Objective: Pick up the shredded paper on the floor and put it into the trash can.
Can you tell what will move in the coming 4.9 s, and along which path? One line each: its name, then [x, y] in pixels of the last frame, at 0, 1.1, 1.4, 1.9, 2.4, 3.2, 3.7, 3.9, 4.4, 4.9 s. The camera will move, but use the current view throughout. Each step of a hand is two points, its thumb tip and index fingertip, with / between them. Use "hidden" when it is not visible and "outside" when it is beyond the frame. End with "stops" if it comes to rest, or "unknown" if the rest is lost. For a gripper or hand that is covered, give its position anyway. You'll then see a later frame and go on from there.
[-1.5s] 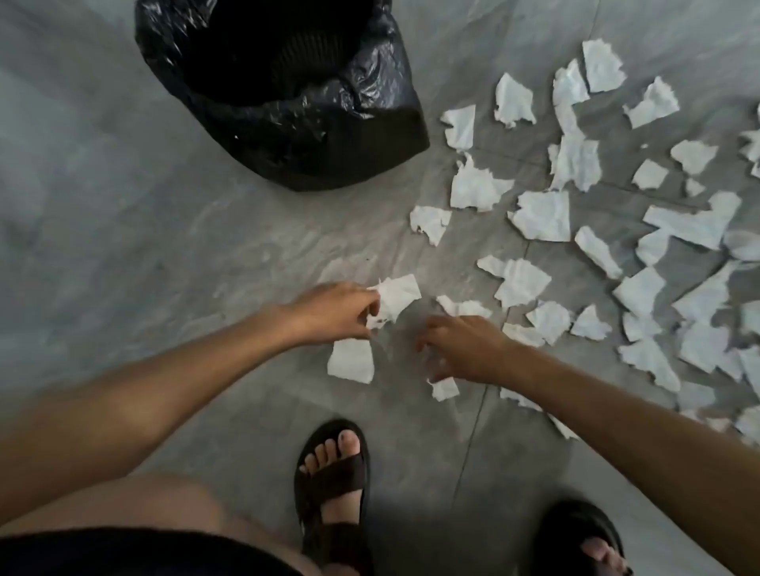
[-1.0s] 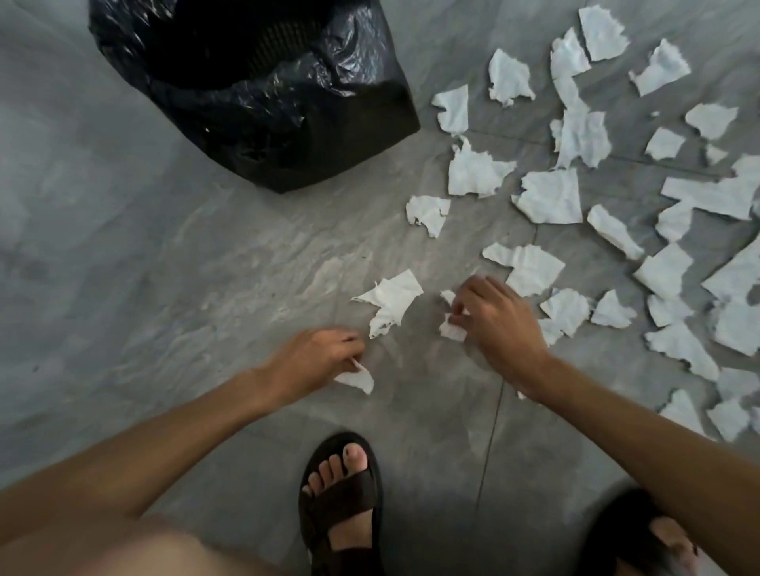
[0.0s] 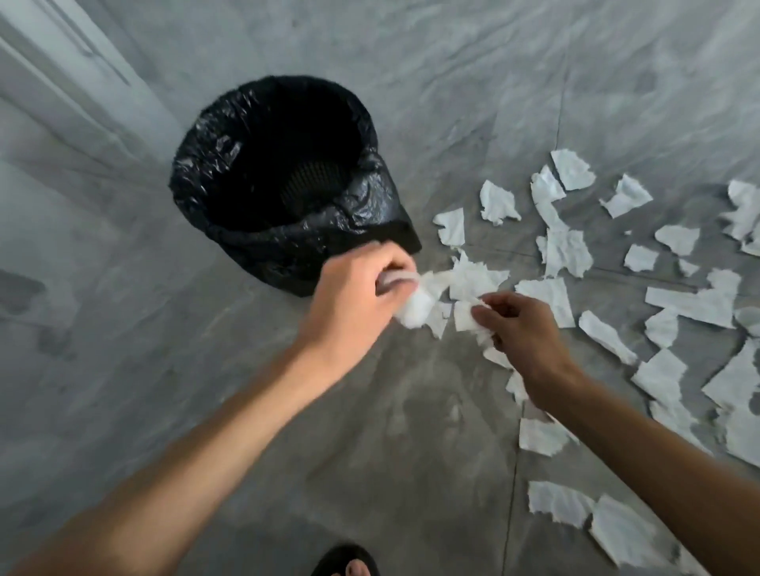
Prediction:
ragged white paper scrap: [437, 318] [437, 318] [437, 318] [451, 333] [515, 372] [449, 104] [281, 204] hidden hidden hidden
small white paper scrap: [543, 436] [543, 436] [543, 436] [536, 435] [560, 415] [530, 194] [308, 110] [308, 182] hidden hidden
jagged white paper scrap: [473, 278] [473, 278] [473, 278] [473, 278] [473, 278] [473, 278] [473, 278] [473, 278] [473, 278] [482, 295]
left hand: [400, 265]/[402, 264] [484, 244]/[488, 229] [466, 337]/[469, 312] [457, 334]/[452, 329] [513, 376]/[510, 364] [422, 114]/[412, 116] [260, 194]/[257, 157] [263, 169]/[269, 125] [486, 274]/[504, 248] [466, 292]/[470, 289]
right hand: [471, 298]/[470, 296] [569, 283]/[557, 279] [570, 482]/[544, 451] [547, 452]/[548, 424] [558, 435]/[566, 427] [519, 187]/[524, 191] [305, 111]/[305, 111] [342, 149]/[335, 138] [560, 392]/[563, 370] [513, 363]/[511, 350]

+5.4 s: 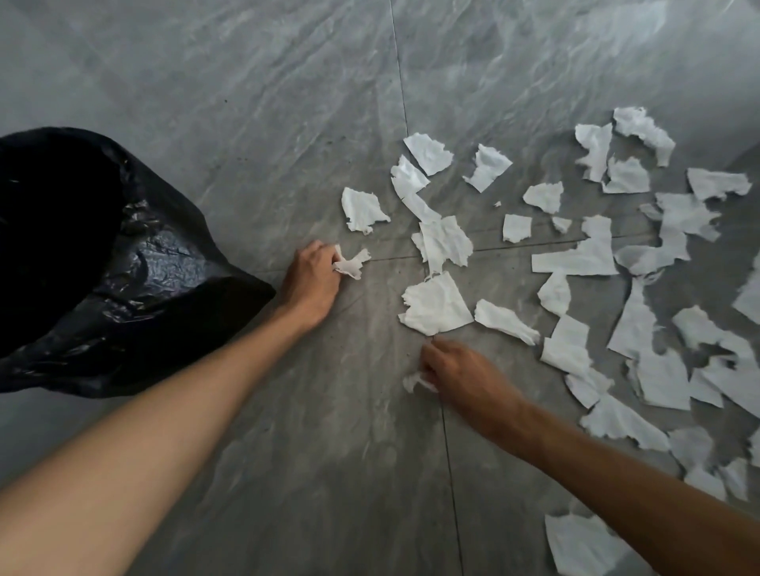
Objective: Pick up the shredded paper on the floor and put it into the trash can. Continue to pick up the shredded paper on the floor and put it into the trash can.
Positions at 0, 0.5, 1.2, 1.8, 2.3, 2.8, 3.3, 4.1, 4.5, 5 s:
jagged white paper scrap: [350, 262] [354, 276] [35, 251] hidden hidden hidden hidden hidden hidden hidden
broad white paper scrap: [435, 305] [415, 314] [49, 149] hidden hidden hidden hidden hidden hidden hidden
narrow white paper strip: [507, 322] [507, 322] [507, 322] [507, 322] [507, 322] [527, 337] [581, 368] [560, 322] [287, 117] [42, 257]
large white paper scrap: [584, 545] [584, 545] [584, 545] [584, 545] [584, 545] [590, 530] [662, 530] [595, 422] [400, 252] [30, 168]
left hand: [335, 270]/[338, 273] [349, 283]/[357, 277] [26, 264]/[32, 244] [69, 232]/[55, 168] [463, 367]/[481, 324] [510, 345]/[513, 323] [567, 381]/[568, 377] [534, 312]/[542, 310] [246, 115]/[240, 107] outside/[9, 239]
right hand: [424, 365]/[431, 365] [433, 312]/[427, 312] [61, 166]/[63, 165] [177, 187]/[156, 179] [586, 477]/[562, 437] [601, 516]/[603, 505] [665, 506]/[653, 493] [588, 399]/[597, 409] [412, 238]/[405, 243] [54, 166]/[53, 158]

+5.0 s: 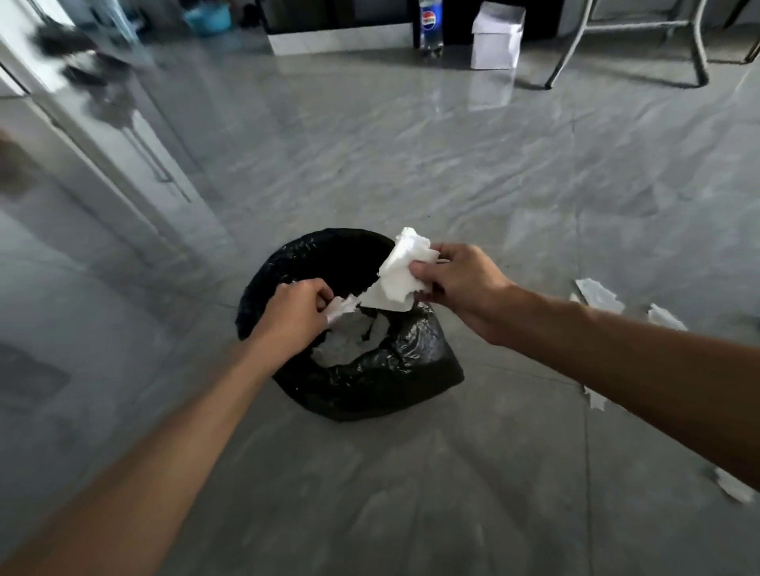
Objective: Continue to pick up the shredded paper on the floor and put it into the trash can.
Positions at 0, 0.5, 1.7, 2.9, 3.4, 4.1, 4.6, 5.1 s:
small white paper scrap: [735, 486] [735, 486] outside outside outside [353, 307] hidden hidden
torn white paper scrap: hidden hidden outside outside outside [450, 289] [372, 305] hidden
left hand: [323, 313]/[331, 293] [500, 292]/[513, 265] outside outside outside [347, 319]/[342, 322] [347, 291]/[359, 263] [608, 349]/[613, 328]
right hand: [407, 271]/[403, 264] [560, 338]/[543, 322] outside outside outside [471, 278]/[455, 271] [421, 286]/[402, 268] [719, 418]/[707, 408]

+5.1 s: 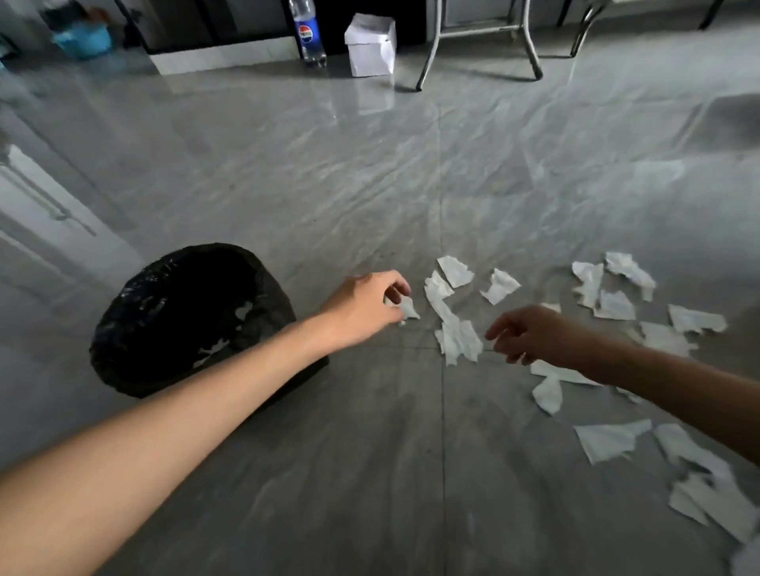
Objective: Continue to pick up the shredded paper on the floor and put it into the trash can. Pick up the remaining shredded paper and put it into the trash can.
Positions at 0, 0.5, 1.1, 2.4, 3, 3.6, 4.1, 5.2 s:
ragged white paper scrap: [405, 308] [405, 308] [405, 318] [440, 313] [425, 311] [214, 309] hidden hidden
small white paper scrap: [547, 394] [534, 400] [495, 332] [487, 342] [459, 350] [279, 272] hidden hidden
L-shaped white paper scrap: [563, 373] [563, 373] [563, 373] [563, 373] [563, 373] [563, 373] [563, 373] [566, 354]
left hand: [402, 312]/[409, 294] [416, 329]/[417, 311] [402, 318]/[398, 319] [428, 314]/[429, 310] [413, 311]/[425, 311] [212, 320]/[215, 315] [213, 285]/[210, 258] [452, 349]/[452, 346]
right hand: [500, 350]/[491, 344] [542, 396]/[536, 394] [486, 335]/[488, 331] [488, 338]/[484, 341] [462, 346]/[457, 350] [277, 267]/[278, 275] [265, 273]/[266, 272] [567, 352]/[565, 349]

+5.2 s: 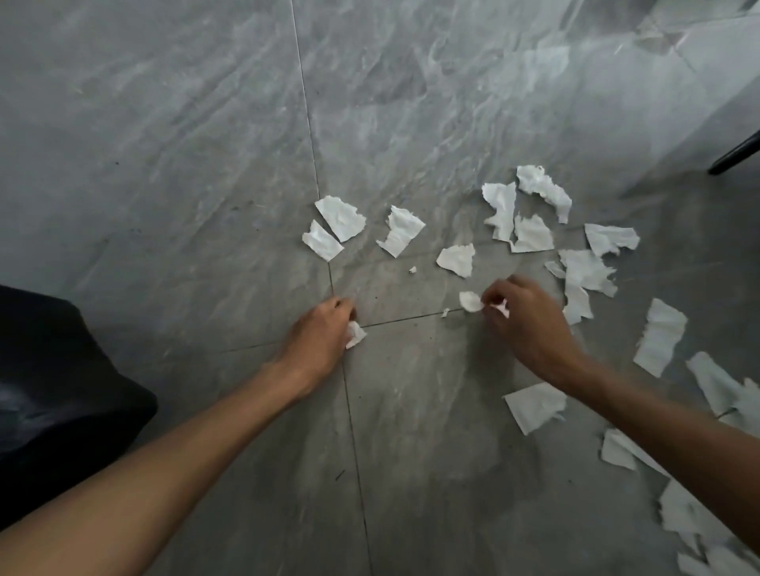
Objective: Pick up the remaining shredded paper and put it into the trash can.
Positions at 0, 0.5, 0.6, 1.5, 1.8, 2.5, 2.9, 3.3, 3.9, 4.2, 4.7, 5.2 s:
trash can with black bag: [53, 392] [53, 392] [53, 392] [53, 392] [53, 392] [53, 392] [53, 392] [53, 392] outside [181, 305] [218, 305] [218, 305]
small white paper scrap: [354, 335] [416, 292] [420, 292] [331, 249] [334, 251] [346, 238] outside hidden hidden hidden hidden hidden
L-shaped white paper scrap: [484, 304] [467, 313] [454, 307] [438, 298] [442, 262] [420, 308] [272, 275] outside hidden hidden hidden hidden
tapered white paper scrap: [534, 406] [534, 406] [534, 406] [534, 406] [534, 406] [534, 406] [534, 406] [534, 406] [534, 406] [534, 406] [534, 406] [579, 428]
left hand: [348, 331]/[348, 325] [409, 290]/[408, 286] [414, 289]/[415, 286] [329, 254]/[324, 240] [330, 251]/[327, 252] [349, 237]/[338, 241] outside outside outside outside/[20, 291] [397, 264]/[409, 248] [626, 451]/[632, 410]
right hand: [488, 309]/[484, 305] [480, 309]/[473, 295] [469, 311]/[461, 289] [448, 281]/[449, 281] [453, 266]/[453, 262] [404, 293]/[408, 306] [160, 293]/[158, 303] outside outside [180, 270]/[198, 281] [456, 277]/[440, 278] [719, 538]/[727, 516]

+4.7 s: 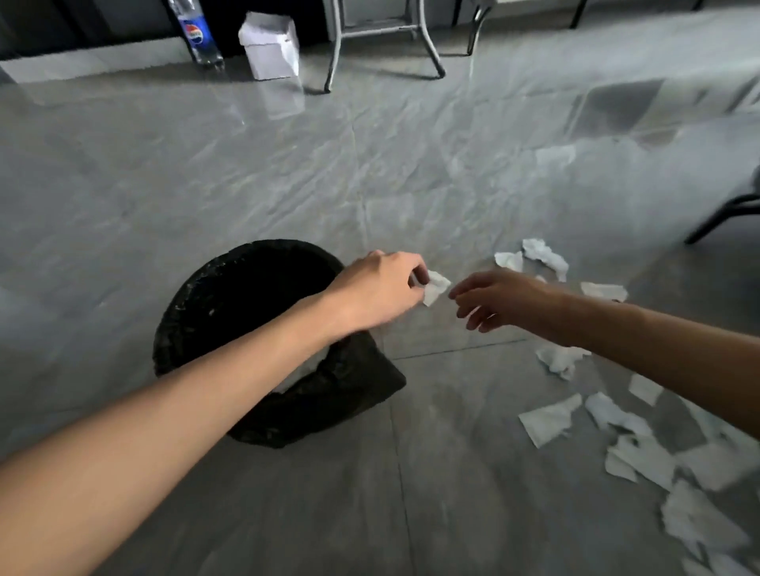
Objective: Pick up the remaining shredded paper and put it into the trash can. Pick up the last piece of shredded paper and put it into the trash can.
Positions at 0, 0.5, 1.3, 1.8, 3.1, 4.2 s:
tapered white paper scrap: [550, 420] [586, 438] [651, 469] [684, 453] [269, 366] hidden
large white paper scrap: hidden outside [747, 531] outside [294, 325] hidden
small white paper scrap: hidden hidden hidden hidden [584, 414] [645, 417]
left hand: [434, 293]/[440, 285] [608, 440]/[614, 414] [628, 464]/[635, 460] [664, 439]/[671, 436] [257, 313]/[271, 285] [621, 431]/[621, 401]
right hand: [470, 306]/[461, 307] [706, 529]/[713, 514] [730, 539]/[749, 544] [743, 515]/[739, 515] [310, 304]/[316, 300] [690, 522]/[677, 505]

